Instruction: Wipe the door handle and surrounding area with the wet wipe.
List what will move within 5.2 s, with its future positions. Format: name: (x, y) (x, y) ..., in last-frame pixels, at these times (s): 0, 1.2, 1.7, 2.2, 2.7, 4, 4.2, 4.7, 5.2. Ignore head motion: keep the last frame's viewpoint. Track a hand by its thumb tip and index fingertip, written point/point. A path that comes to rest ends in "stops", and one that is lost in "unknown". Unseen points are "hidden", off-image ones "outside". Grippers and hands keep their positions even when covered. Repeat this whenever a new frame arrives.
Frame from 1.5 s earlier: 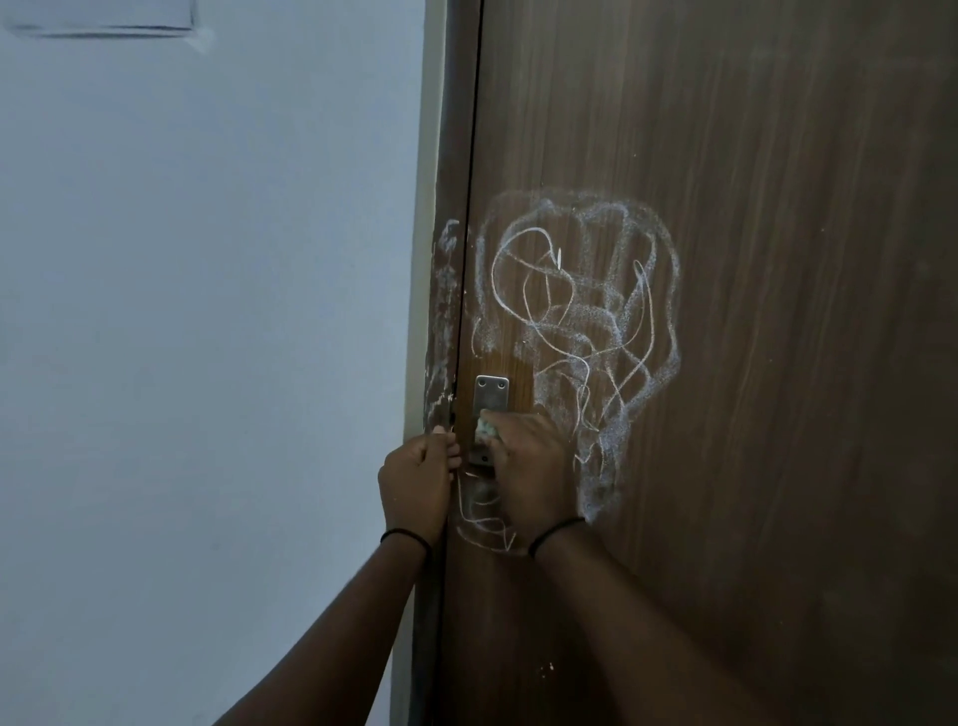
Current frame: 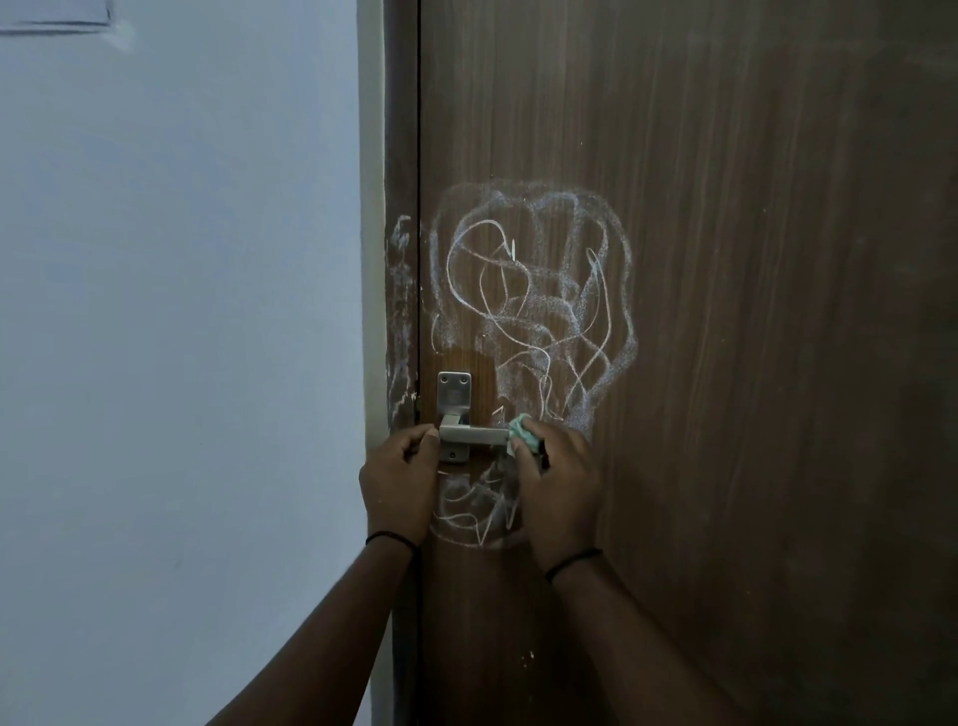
crumpled green wet wipe: (522, 434) (503, 468) (467, 453) (548, 449) hidden (448, 389) (441, 412) (434, 376) (469, 411)
left hand: (428, 432)/(433, 423) (433, 442)/(452, 432) (413, 437)/(427, 428) (423, 446)/(429, 431) (412, 439)/(423, 423) (404, 420)/(417, 405) (415, 413)/(421, 397) (410, 405)/(420, 387) (415, 422)/(419, 407)
right hand: (517, 444)/(524, 421) (508, 458)/(504, 448) (468, 450)/(455, 437) (556, 440)/(542, 425) (476, 436)/(468, 436) (464, 387)/(454, 384) (457, 401)/(445, 403) (456, 367)/(442, 367) (490, 402)/(481, 409)

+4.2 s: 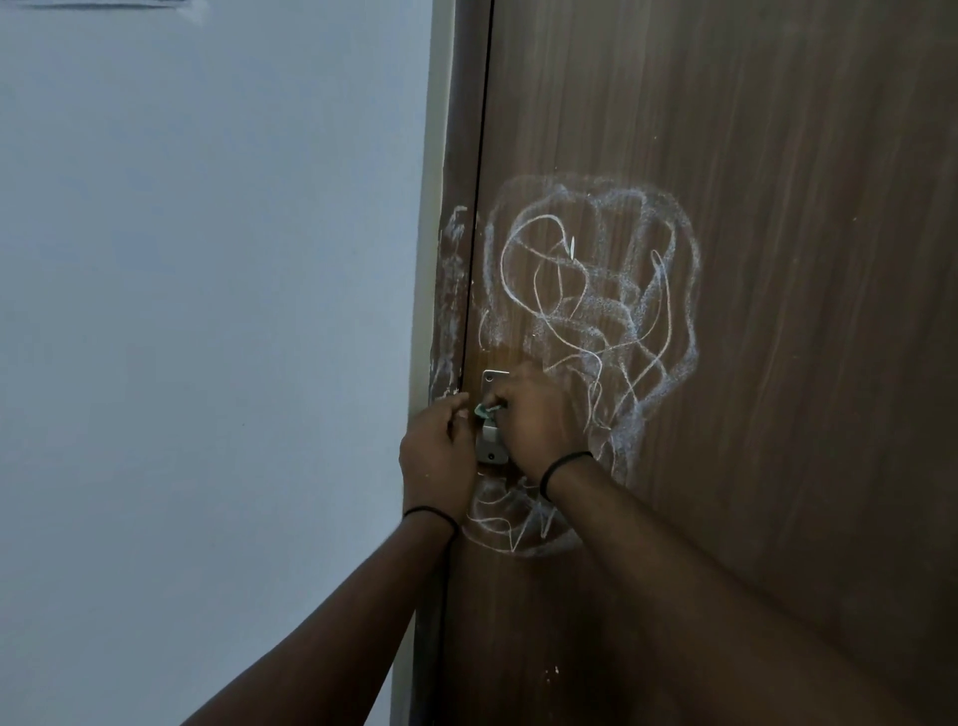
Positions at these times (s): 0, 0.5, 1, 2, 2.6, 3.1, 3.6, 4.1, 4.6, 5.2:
crumpled green wet wipe: (485, 412) (480, 374) (513, 412) (516, 437) (510, 444) (498, 457) (491, 455) (468, 426) (470, 410) (513, 468)
left hand: (458, 411)/(465, 395) (454, 402)/(464, 385) (457, 420)/(461, 405) (495, 451)/(498, 452) (492, 444)/(485, 454) (463, 442)/(477, 458) (461, 462)/(475, 462) (458, 442)/(458, 424) (462, 418)/(462, 403) (505, 490)/(516, 490)
right hand: (502, 401)/(488, 403) (502, 366)/(488, 366) (535, 405)/(524, 412) (565, 409)/(532, 437) (524, 468)/(509, 448) (511, 459)/(510, 465) (496, 458)/(498, 496) (472, 446)/(454, 455) (535, 501)/(507, 498) (521, 481)/(520, 453)

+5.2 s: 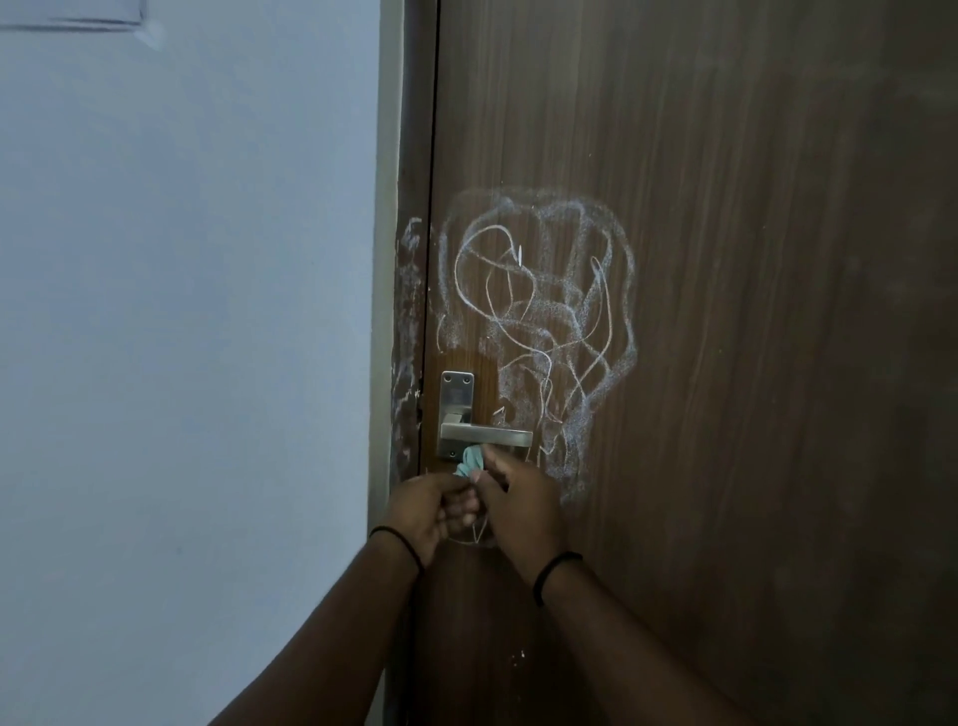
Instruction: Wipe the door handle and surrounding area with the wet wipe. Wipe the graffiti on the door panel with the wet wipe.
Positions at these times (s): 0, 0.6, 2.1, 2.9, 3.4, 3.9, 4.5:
crumpled green wet wipe: (472, 461) (460, 343) (466, 294) (491, 282) (496, 257) (456, 277) (464, 241)
left hand: (465, 483)/(476, 483) (450, 414)/(454, 381) (448, 397)/(456, 349) (457, 390)/(459, 346) (478, 371)/(473, 322) (480, 379)/(469, 333) (472, 384)/(473, 331)
right hand: (478, 472)/(478, 447) (469, 352)/(458, 347) (455, 340)/(458, 298) (481, 334)/(486, 292) (485, 313)/(489, 268) (452, 327)/(452, 286) (457, 293)/(462, 252)

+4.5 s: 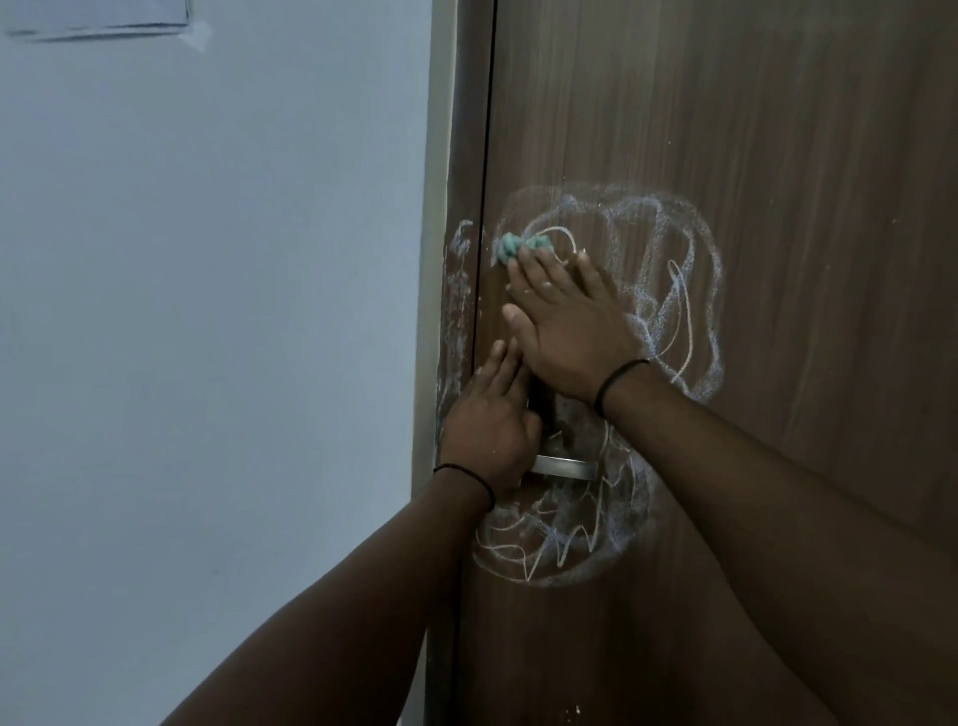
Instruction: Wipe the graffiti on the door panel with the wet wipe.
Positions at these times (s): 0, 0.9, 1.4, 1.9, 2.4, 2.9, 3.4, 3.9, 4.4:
crumpled green wet wipe: (521, 247) (505, 208) (501, 191) (602, 155) (638, 160) (649, 196) (679, 221) (709, 206) (693, 246)
left hand: (528, 407)/(529, 347) (530, 399)/(529, 348) (530, 400)/(528, 346) (531, 399)/(528, 345) (532, 400)/(528, 347) (533, 398)/(527, 346) (546, 392)/(533, 340) (575, 306)/(566, 251) (568, 305)/(564, 252)
right hand: (513, 306)/(518, 260) (486, 268)/(494, 220) (488, 252)/(495, 202) (560, 216)/(588, 168) (598, 222)/(622, 175) (624, 261)/(638, 212) (660, 287)/(670, 233) (684, 275)/(700, 219) (657, 308)/(676, 256)

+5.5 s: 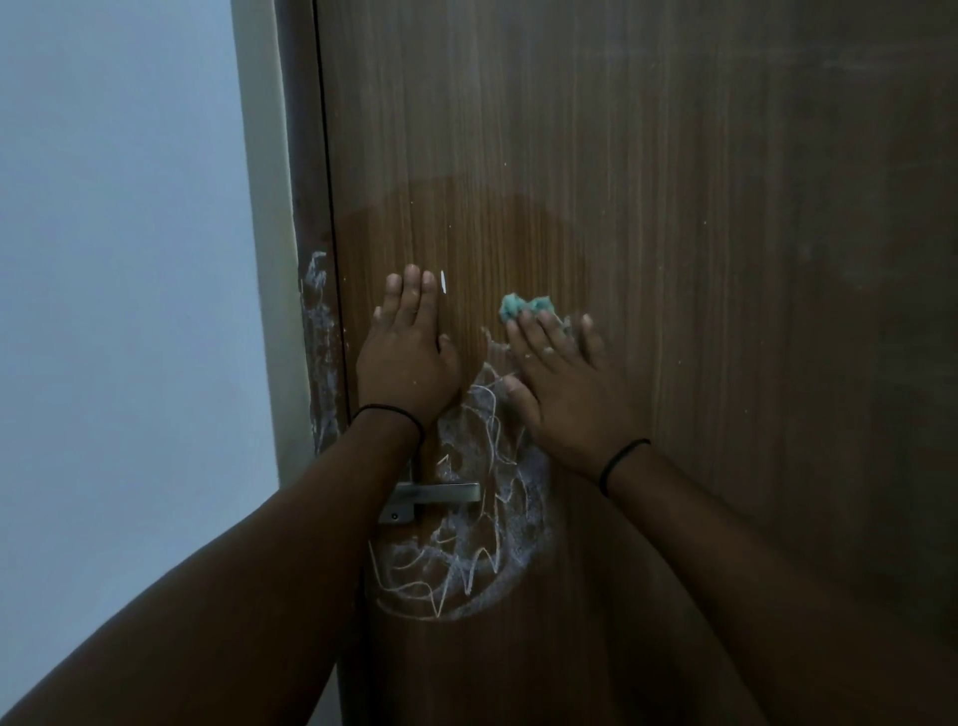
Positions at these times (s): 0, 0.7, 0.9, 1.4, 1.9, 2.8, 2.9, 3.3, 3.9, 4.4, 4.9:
crumpled green wet wipe: (524, 308) (541, 319) (571, 353) (556, 325) (513, 328) (538, 355) (528, 351) (548, 381) (536, 387) (469, 404) (471, 398)
left hand: (441, 332)/(421, 270) (444, 344)/(420, 280) (444, 348)/(421, 283) (441, 349)/(420, 284) (442, 349)/(422, 284) (442, 352)/(422, 283) (444, 351)/(422, 283) (444, 353)/(420, 288) (430, 371)/(419, 305) (417, 376)/(419, 310) (414, 382)/(417, 318)
right hand: (513, 373)/(518, 321) (519, 383)/(530, 330) (579, 395)/(571, 355) (565, 320)/(561, 318) (515, 349)/(512, 341) (536, 378)/(533, 368) (529, 367)/(527, 362) (552, 401)/(547, 395) (538, 395)/(537, 395) (479, 423)/(474, 416) (477, 414)/(474, 407)

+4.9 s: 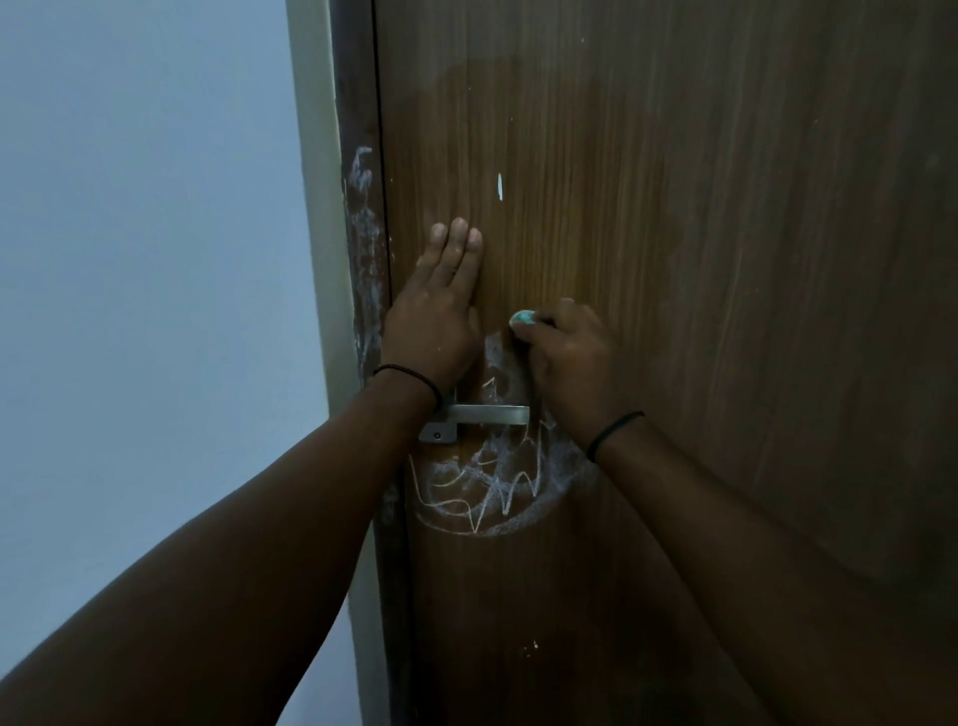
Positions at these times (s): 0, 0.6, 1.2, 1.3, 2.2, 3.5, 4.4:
crumpled green wet wipe: (522, 319) (527, 346) (586, 344) (582, 342) (605, 348) (599, 374) (643, 340)
left hand: (463, 298)/(469, 228) (460, 307)/(463, 242) (548, 227)/(528, 156) (549, 226)/(529, 155) (545, 226)/(528, 156) (538, 222)/(529, 157) (536, 223)/(526, 158)
right hand: (528, 336)/(525, 329) (539, 371)/(526, 351) (597, 362)/(600, 342) (590, 359)/(592, 343) (607, 362)/(609, 357) (602, 386)/(606, 386) (643, 360)/(650, 358)

